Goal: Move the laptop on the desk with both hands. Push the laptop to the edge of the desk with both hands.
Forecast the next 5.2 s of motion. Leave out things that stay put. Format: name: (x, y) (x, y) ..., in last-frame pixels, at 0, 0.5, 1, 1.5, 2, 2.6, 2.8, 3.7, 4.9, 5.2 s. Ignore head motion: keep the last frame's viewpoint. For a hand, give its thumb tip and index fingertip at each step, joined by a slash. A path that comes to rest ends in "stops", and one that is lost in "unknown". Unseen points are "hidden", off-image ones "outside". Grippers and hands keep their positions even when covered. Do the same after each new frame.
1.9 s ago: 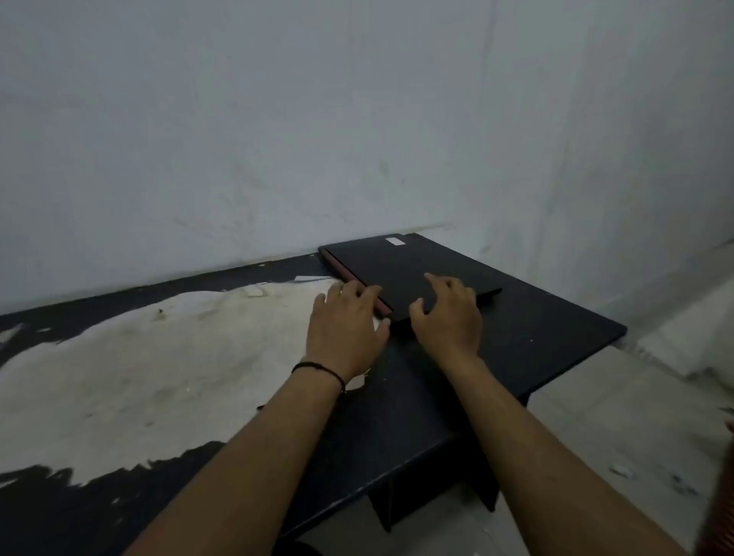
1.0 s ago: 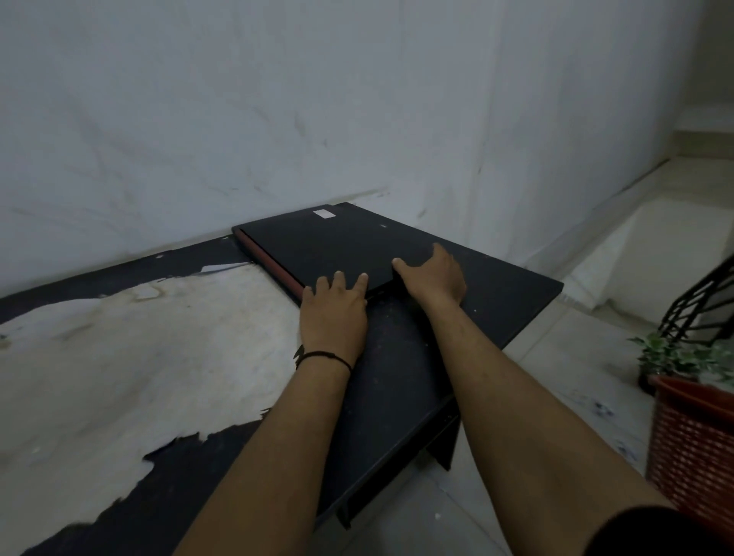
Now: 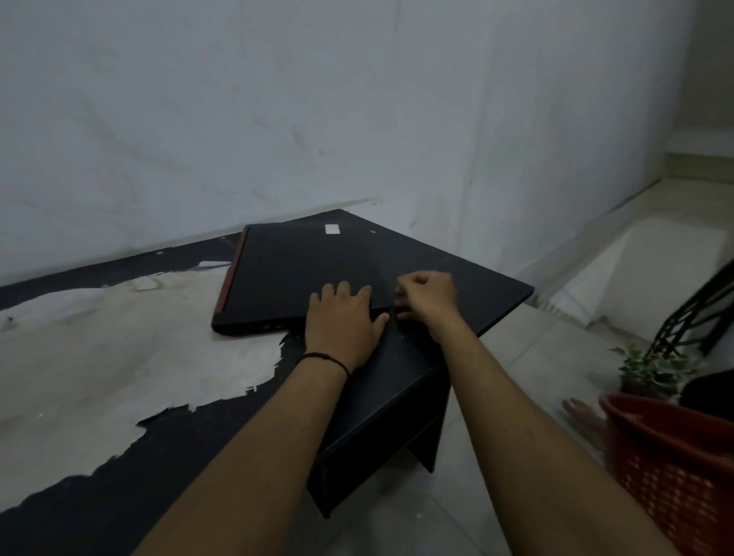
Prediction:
black laptop with red hinge: (300, 273) (302, 273) (264, 290) (267, 291) (260, 293) (263, 298) (259, 303) (274, 331) (267, 326) (266, 328)
left hand: (385, 313)/(364, 288) (389, 306)/(365, 276) (325, 350)/(319, 307) (346, 323)/(321, 309) (359, 291)/(340, 278) (352, 296)/(343, 283) (354, 307)/(348, 283) (321, 374)/(297, 335) (290, 376)/(266, 320) (288, 379)/(265, 321)
right hand: (406, 282)/(398, 286) (401, 283)/(390, 282) (363, 299)/(357, 308) (364, 270)/(364, 293) (361, 247)/(367, 253) (363, 248)/(368, 249) (371, 256)/(386, 251) (391, 302)/(417, 295) (386, 355)/(401, 304) (351, 359)/(345, 314)

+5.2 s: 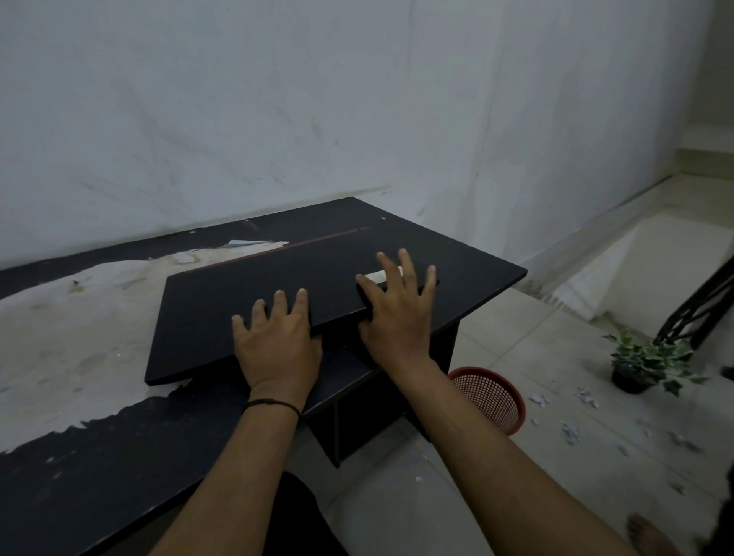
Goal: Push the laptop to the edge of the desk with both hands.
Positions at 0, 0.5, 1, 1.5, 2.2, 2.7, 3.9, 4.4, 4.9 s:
black laptop with red hinge: (296, 293) (289, 295) (288, 292) (237, 299) outside outside outside outside outside
left hand: (313, 335)/(295, 288) (317, 335)/(299, 288) (259, 341)/(259, 291) (193, 353)/(198, 299) outside outside outside outside outside
right hand: (366, 322)/(361, 284) (354, 335)/(351, 294) (353, 327)/(336, 286) (314, 339)/(287, 301) outside outside outside outside outside

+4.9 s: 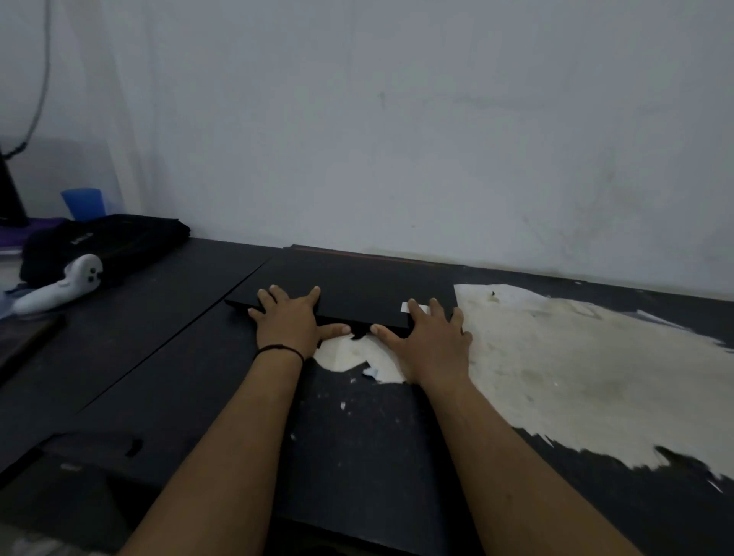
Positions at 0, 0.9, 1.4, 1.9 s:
black laptop with red hinge: (358, 287) (360, 269) stops
left hand: (350, 328)/(314, 286) (346, 295)/(332, 283) (345, 292)/(335, 288) (332, 294)/(333, 297)
right hand: (376, 326)/(414, 301) (378, 299)/(412, 281) (379, 299)/(411, 283) (393, 301)/(393, 302)

